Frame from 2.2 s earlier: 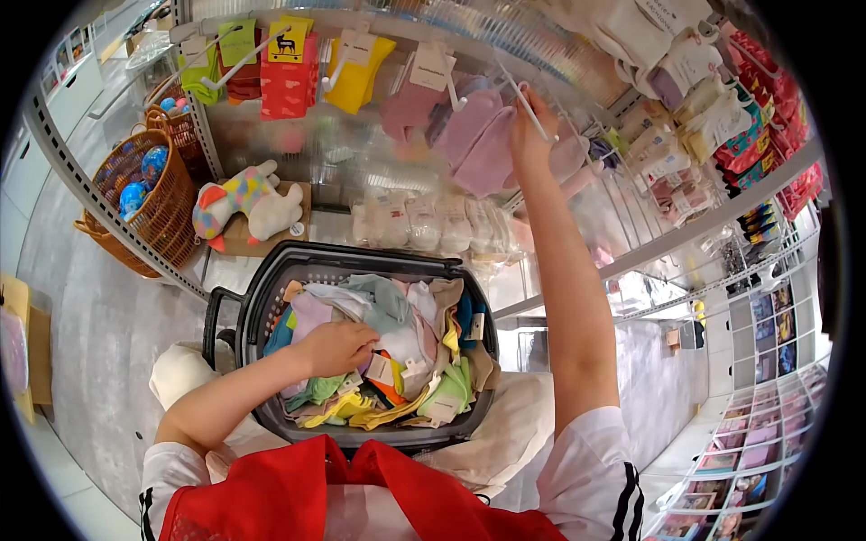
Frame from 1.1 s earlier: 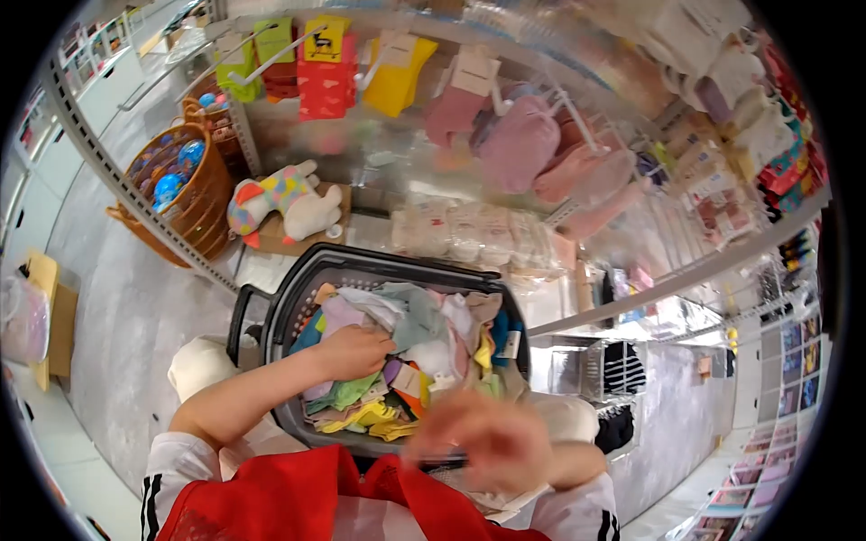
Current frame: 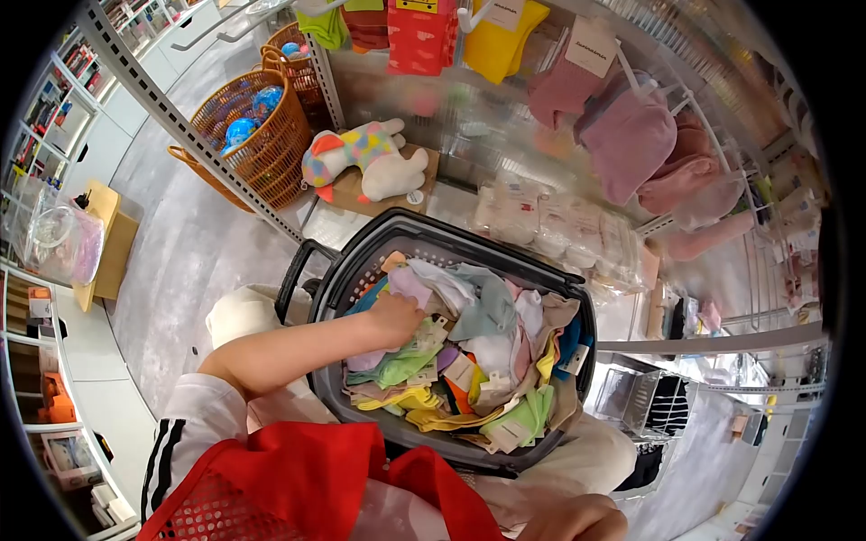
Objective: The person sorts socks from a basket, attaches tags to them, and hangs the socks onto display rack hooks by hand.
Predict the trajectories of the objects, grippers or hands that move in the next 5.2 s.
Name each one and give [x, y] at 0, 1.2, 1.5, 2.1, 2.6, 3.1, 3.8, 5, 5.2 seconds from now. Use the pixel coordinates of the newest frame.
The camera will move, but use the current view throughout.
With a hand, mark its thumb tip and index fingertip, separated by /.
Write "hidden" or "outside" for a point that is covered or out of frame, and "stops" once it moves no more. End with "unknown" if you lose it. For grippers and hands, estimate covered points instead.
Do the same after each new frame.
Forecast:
grey-blue socks: [484, 306] [473, 303] [475, 310] [494, 315] [492, 321] [479, 341] [491, 319] [464, 281] [476, 270]
left hand: [403, 331]/[411, 317] [475, 292]/[487, 294] [477, 305]/[495, 287] [485, 316]/[496, 300] [472, 291]/[491, 314] [474, 377]/[491, 361] [468, 348]/[474, 331] [459, 267]/[465, 258] [453, 250]/[457, 237]
right hand: outside [488, 356]/[476, 340] [518, 327]/[521, 305] [542, 303]/[535, 289] [499, 334]/[497, 309] [492, 337]/[491, 329] [523, 315]/[526, 296] [491, 330]/[486, 324] [519, 310]/[511, 309]

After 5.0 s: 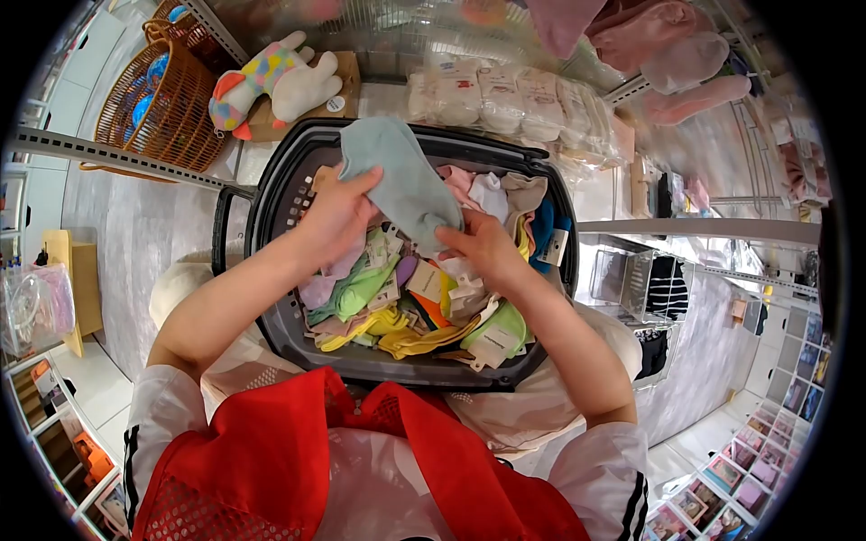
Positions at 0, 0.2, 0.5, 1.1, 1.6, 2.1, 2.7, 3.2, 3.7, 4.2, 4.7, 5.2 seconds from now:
grey-blue socks: [401, 180] [411, 164] [427, 167] [468, 221] [519, 192] [683, 75] [655, 49] stops
white socks: [460, 268] [460, 268] [460, 268] [460, 268] [460, 268] [460, 268] [460, 268] [434, 251] [431, 216] [456, 223] [417, 209] [457, 200]
left hand: [377, 165]/[386, 153] [364, 146]/[370, 130] [383, 165]/[387, 146] [429, 256]/[416, 261] [408, 266]/[420, 235] [388, 271]/[407, 242] [370, 272]/[383, 246] [359, 275]/[364, 256] [393, 271]/[410, 228] [420, 267]/[432, 244] [403, 209]/[417, 188] [385, 185]/[402, 163]
right hand: [438, 231]/[434, 224] [467, 200]/[459, 200] [513, 176]/[508, 168] [559, 160]/[547, 157] [599, 167]/[594, 158] [747, 35]/[739, 27] [756, 64]/[743, 43] [456, 257]/[456, 230] [451, 226]/[442, 223] [506, 202]/[497, 183] [470, 213]/[456, 203] [462, 225]/[460, 224]

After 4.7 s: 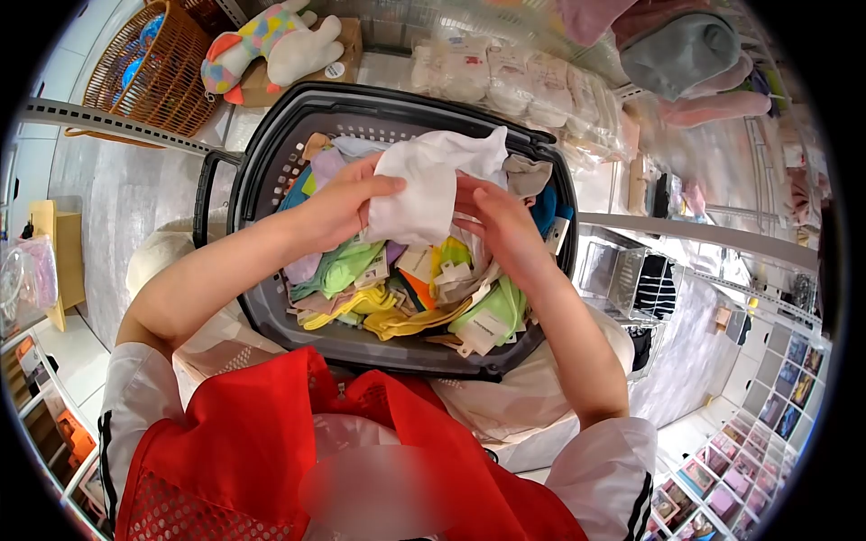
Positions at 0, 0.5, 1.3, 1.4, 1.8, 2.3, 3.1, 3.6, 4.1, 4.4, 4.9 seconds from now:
white socks: [426, 183] [427, 179] [428, 167] [430, 163] [425, 206] [436, 196] [417, 228] [413, 217] [431, 229] [418, 235] [546, 206]
left hand: [403, 182]/[419, 162] [385, 156]/[405, 134] [386, 131]/[397, 108] [389, 129]/[401, 113] [420, 214]/[437, 192] [417, 196]/[420, 189] [409, 182]/[410, 184] [421, 205]/[422, 200] [429, 229]/[418, 209] [430, 223]/[420, 204] [501, 236]/[497, 216]
right hand: [474, 193]/[459, 181] [464, 205]/[462, 204] [461, 200]/[455, 179] [463, 199]/[465, 177] [438, 223]/[448, 179] [453, 222]/[460, 210] [419, 227]/[429, 221] [430, 212]/[429, 197] [459, 187]/[448, 182] [487, 175]/[470, 170] [652, 166]/[639, 154]

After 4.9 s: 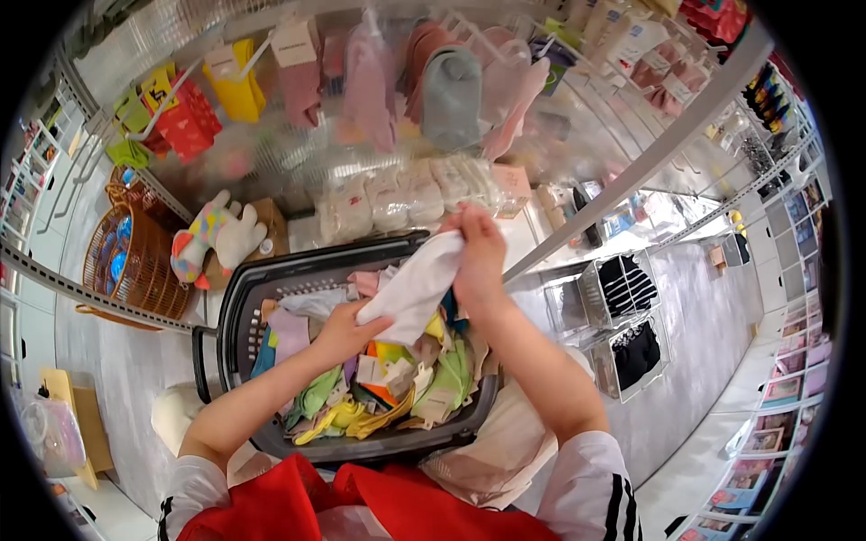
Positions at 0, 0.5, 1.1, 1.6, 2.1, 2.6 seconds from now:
white socks: [415, 285] [546, 141] [504, 81] [516, 89] [513, 81] [513, 81]
beige socks: [421, 271] [421, 271] [421, 271] [421, 271] [421, 273] [370, 325]
left hand: [390, 323]/[388, 310] [513, 193]/[523, 169] [463, 197]/[477, 175] [364, 277]/[379, 258] [298, 327]/[309, 312] [306, 340]/[311, 331]
right hand: [470, 206]/[459, 205] [573, 64]/[569, 43] [525, 23]/[524, 14] [544, 54]/[546, 53] [425, 285]/[424, 271] [367, 322]/[354, 315]

